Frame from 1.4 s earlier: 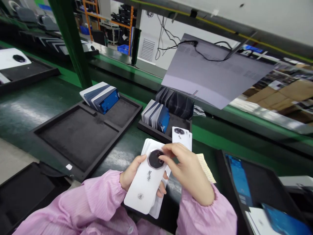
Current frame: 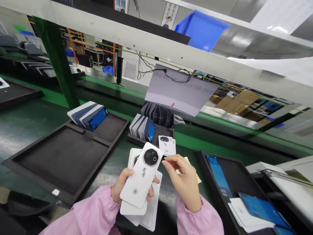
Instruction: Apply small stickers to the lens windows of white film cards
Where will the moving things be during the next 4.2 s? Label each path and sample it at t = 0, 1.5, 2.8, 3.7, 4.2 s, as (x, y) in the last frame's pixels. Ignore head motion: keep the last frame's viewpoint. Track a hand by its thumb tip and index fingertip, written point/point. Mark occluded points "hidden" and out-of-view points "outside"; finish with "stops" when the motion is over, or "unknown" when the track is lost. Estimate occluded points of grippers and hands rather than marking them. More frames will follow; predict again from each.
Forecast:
left hand: (135, 169)/(156, 178) (136, 174)/(160, 182) (138, 176)/(161, 183) (139, 176)/(162, 186) (139, 178)/(162, 186)

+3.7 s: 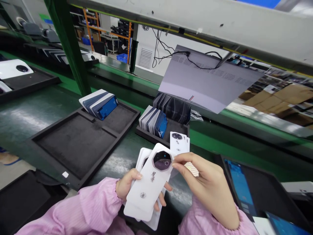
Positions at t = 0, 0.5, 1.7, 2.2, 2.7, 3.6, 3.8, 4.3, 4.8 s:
bunch of white phone back covers: (151, 178) (151, 178) (139, 175) (145, 171) (144, 177) (144, 179) (146, 180) (141, 176) (142, 180)
white phone back cover: hidden hidden (139, 175) (145, 171) (144, 177) (145, 179) (146, 180) (142, 176) (143, 180)
left hand: (143, 175)/(169, 189) (144, 177)/(170, 189) (136, 160)/(162, 172) (141, 158)/(164, 169) (142, 165)/(164, 176) (145, 169)/(163, 181) (150, 175)/(165, 183) (140, 163)/(161, 178) (140, 163)/(164, 183)
right hand: (178, 162)/(174, 164) (172, 157)/(169, 157) (193, 208)/(183, 193) unknown

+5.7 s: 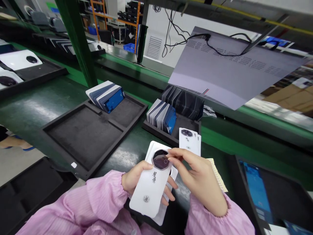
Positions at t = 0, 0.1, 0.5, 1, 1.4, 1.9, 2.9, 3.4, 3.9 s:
white phone back cover: (152, 180) (152, 180) (154, 179) (210, 183) hidden hidden hidden hidden hidden
left hand: (153, 164)/(175, 188) (153, 165)/(175, 188) (155, 169)/(176, 188) (146, 161)/(171, 187) (146, 164)/(170, 189) (154, 174)/(171, 193) (159, 175)/(175, 196) (145, 150)/(173, 185) (146, 151)/(175, 187)
right hand: (174, 157)/(168, 153) (173, 157)/(167, 153) (162, 161)/(165, 145) (232, 172)/(227, 165) (171, 168)/(170, 164) (164, 156)/(164, 155) (171, 162)/(171, 162) (164, 208)/(162, 229) (176, 213)/(165, 217)

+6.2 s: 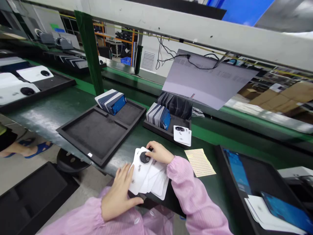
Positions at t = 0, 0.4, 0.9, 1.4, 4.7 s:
bunch of white phone back covers: (140, 171) (146, 172) (158, 171) (165, 172) (118, 102)
loose pile of white phone back covers: (154, 179) (156, 179) (161, 174) (165, 174) (117, 101)
left hand: (140, 199)/(135, 166) (142, 195)/(141, 166) (157, 194)/(155, 168) (158, 184)/(150, 151) unknown
right hand: (146, 153)/(147, 151) (153, 157)/(154, 153) (164, 153)/(165, 152) (175, 166)/(174, 156) unknown

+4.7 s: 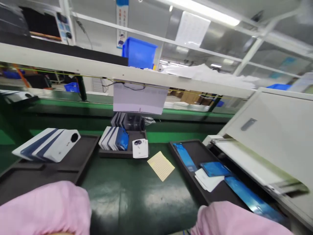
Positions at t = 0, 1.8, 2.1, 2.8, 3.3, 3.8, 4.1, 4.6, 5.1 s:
small stack of white phone back covers: (140, 148) (123, 141) (122, 141) (120, 141) (122, 138) (124, 135) stops
phone back covers with blue film: (252, 199) (252, 199) (252, 199) (252, 199) (252, 199) (252, 199) (252, 199) (247, 187) (228, 196)

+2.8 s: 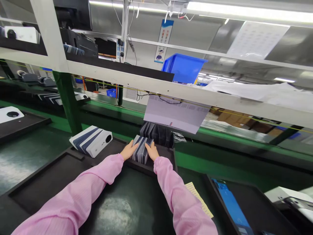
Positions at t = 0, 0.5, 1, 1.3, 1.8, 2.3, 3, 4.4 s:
small stack of white phone back covers: (148, 150) (150, 148) (153, 146) stops
row of white and navy phone back covers: (141, 149) (142, 149) (142, 142) stops
phone back covers with blue film: outside outside outside outside outside outside (220, 229) (202, 217)
phone back cover with blue film: outside outside outside outside outside outside outside (205, 221)
left hand: (137, 143)/(136, 140) (140, 147)/(137, 138) (167, 159)/(171, 146) (202, 204)/(215, 201) outside outside (230, 222)/(234, 223) (207, 208)/(209, 201)
right hand: (145, 146)/(146, 144) (145, 145)/(147, 142) (160, 163)/(162, 153) outside outside unknown

